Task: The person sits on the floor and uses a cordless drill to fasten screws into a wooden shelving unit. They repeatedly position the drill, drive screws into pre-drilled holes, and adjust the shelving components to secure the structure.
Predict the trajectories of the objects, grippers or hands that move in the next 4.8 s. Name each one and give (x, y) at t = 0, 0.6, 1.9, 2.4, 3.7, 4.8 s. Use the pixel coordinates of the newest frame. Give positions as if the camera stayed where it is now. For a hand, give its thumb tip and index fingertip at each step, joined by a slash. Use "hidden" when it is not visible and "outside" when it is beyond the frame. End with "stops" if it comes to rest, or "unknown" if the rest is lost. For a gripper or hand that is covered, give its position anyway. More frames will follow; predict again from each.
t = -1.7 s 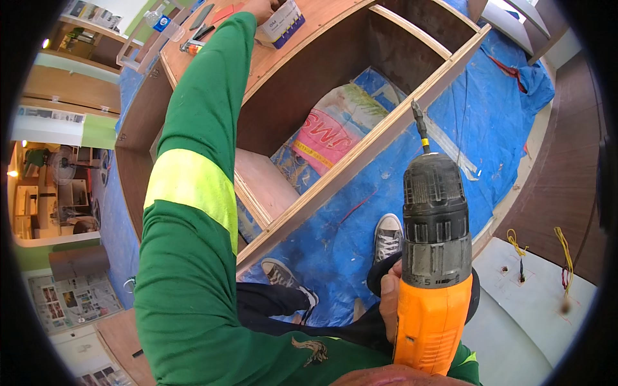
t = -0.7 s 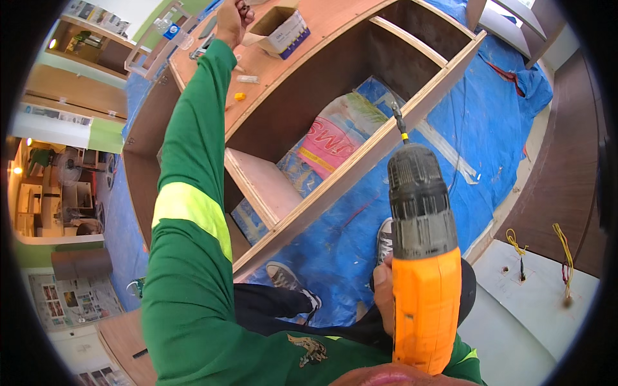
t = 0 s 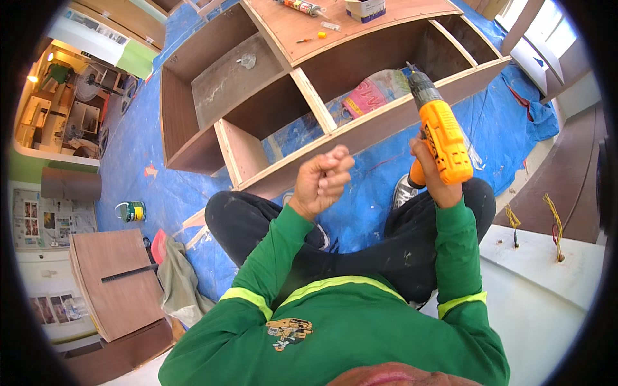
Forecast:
orange cordless drill: (439, 130) (377, 183) (370, 202) (341, 209) (289, 236) (287, 230)
small dark screw: (346, 65) (345, 164) (342, 154) (310, 160) (263, 197) (269, 192)
left hand: (332, 158)/(329, 160) (337, 160)/(342, 159) (335, 147)/(339, 147) (300, 156)/(305, 155) (256, 194)/(263, 195) (262, 187)/(270, 188)
right hand: (413, 145)/(418, 133) (378, 188)/(381, 170) (381, 196)/(380, 187) (352, 201)/(350, 193) (302, 227)/(297, 220) (300, 234)/(296, 215)

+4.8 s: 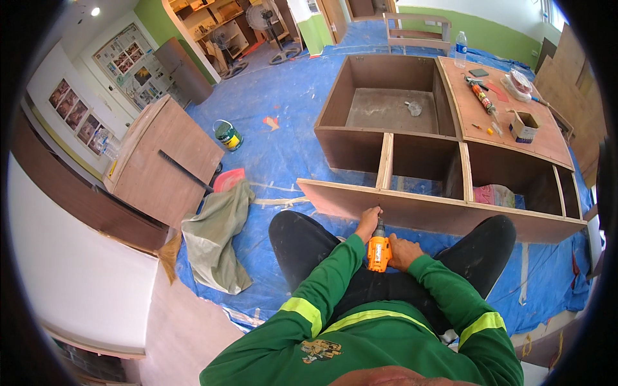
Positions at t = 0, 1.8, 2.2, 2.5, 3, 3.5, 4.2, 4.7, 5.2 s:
small dark screw: (380, 214) (380, 205) (381, 202) stops
left hand: (378, 207)/(383, 212) (379, 206)/(383, 208) (380, 204)/(383, 206) (379, 204)/(381, 207) (379, 204)/(381, 205) (380, 202)/(383, 205) (382, 234)/(366, 250) (391, 228)/(376, 238) (389, 227)/(378, 236)

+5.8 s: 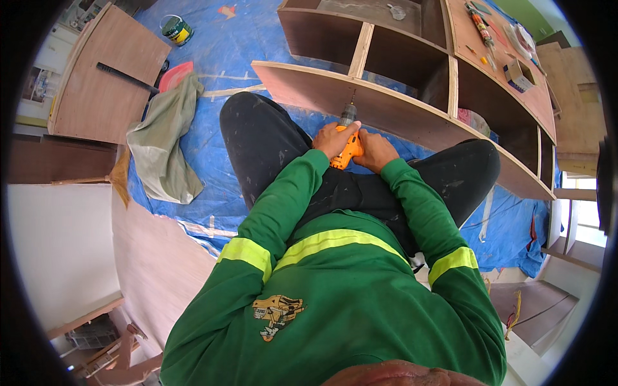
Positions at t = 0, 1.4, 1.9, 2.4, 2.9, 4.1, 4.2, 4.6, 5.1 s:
orange cordless drill: (346, 144) (346, 142) (346, 141) (346, 140) (346, 139) (364, 158) (367, 160) (360, 158) (352, 157)
left hand: (358, 124)/(341, 133) (357, 121)/(342, 131) (356, 120)/(342, 130) (356, 119)/(342, 129) (357, 117)/(347, 129) (357, 105)/(353, 98) (362, 103)/(356, 93) (349, 113)/(351, 111) (338, 109)/(339, 110)
right hand: (357, 158)/(363, 140) (357, 155)/(363, 138) (358, 154)/(363, 137) (357, 153)/(363, 136) (359, 151)/(361, 134) (375, 175)/(379, 156) (378, 177)/(383, 158) (372, 174)/(375, 156) (365, 169)/(364, 156)

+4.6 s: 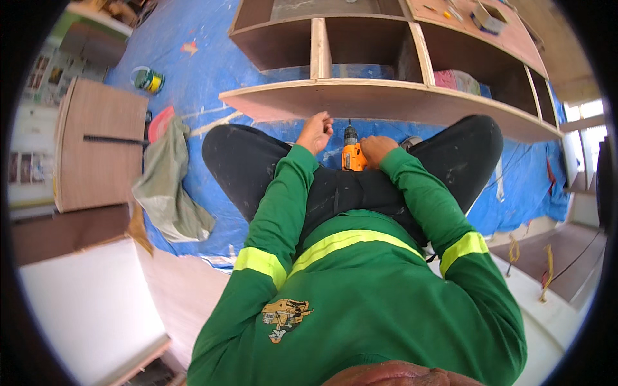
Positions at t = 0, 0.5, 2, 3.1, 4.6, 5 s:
orange cordless drill: (352, 154) (344, 155) (335, 156) (335, 157) (336, 153) (333, 152)
small dark screw: hidden (321, 118) (316, 116) (317, 116) (329, 108) (328, 110)
left hand: (329, 113)/(331, 110) (317, 113)/(319, 113) (312, 114)/(316, 113) (316, 114)/(319, 113) (329, 111)/(334, 110) (322, 108)/(328, 118)
right hand: (369, 166)/(367, 148) (360, 163)/(356, 151) (356, 163)/(348, 146) (353, 160)/(347, 149) (353, 161)/(350, 142) (349, 162)/(346, 143)

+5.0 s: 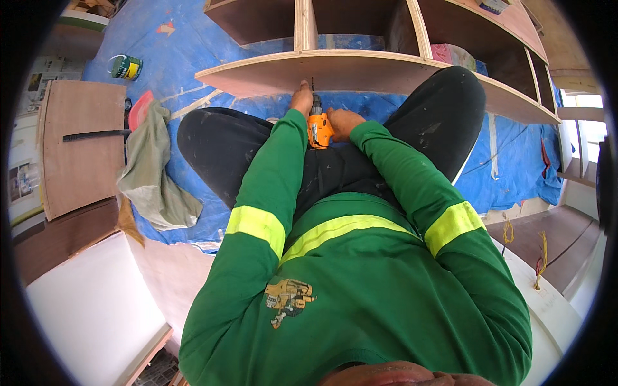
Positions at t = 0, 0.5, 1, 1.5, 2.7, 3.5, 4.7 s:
orange cordless drill: (319, 127) (317, 130) (320, 125) (319, 126) (319, 123) (319, 120) (326, 138)
left hand: (305, 81)/(312, 91) (312, 103)/(302, 129) (315, 102)/(307, 126) (314, 102)/(307, 126) (312, 98)/(308, 121) (310, 97)/(311, 117) (304, 96)/(300, 93)
right hand: (336, 137)/(333, 117) (328, 139)/(328, 119) (330, 136)/(331, 118) (330, 135)/(329, 118) (331, 132)/(329, 115) (331, 128)/(328, 113) (342, 142)/(336, 131)

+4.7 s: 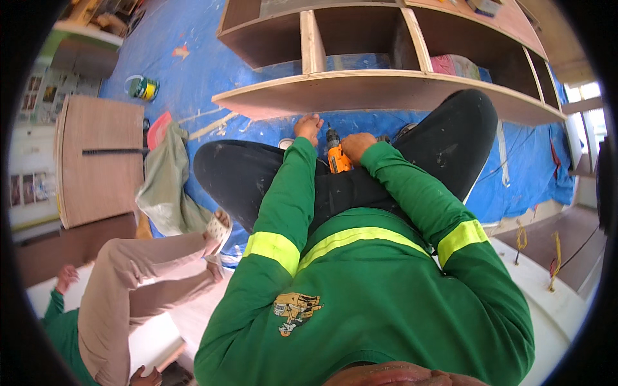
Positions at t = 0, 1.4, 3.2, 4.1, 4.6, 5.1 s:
small dark screw: hidden (310, 117) (329, 122) (329, 116) stops
left hand: (315, 116)/(312, 114) (306, 111)/(308, 110) (329, 123)/(332, 125) (329, 117)/(331, 118) (332, 132)/(324, 147) (338, 138)/(334, 159)
right hand: (354, 159)/(348, 149) (341, 152)/(339, 148) (349, 163)/(345, 149) (348, 158)/(344, 145) (342, 158)/(342, 146) (347, 158)/(345, 144)

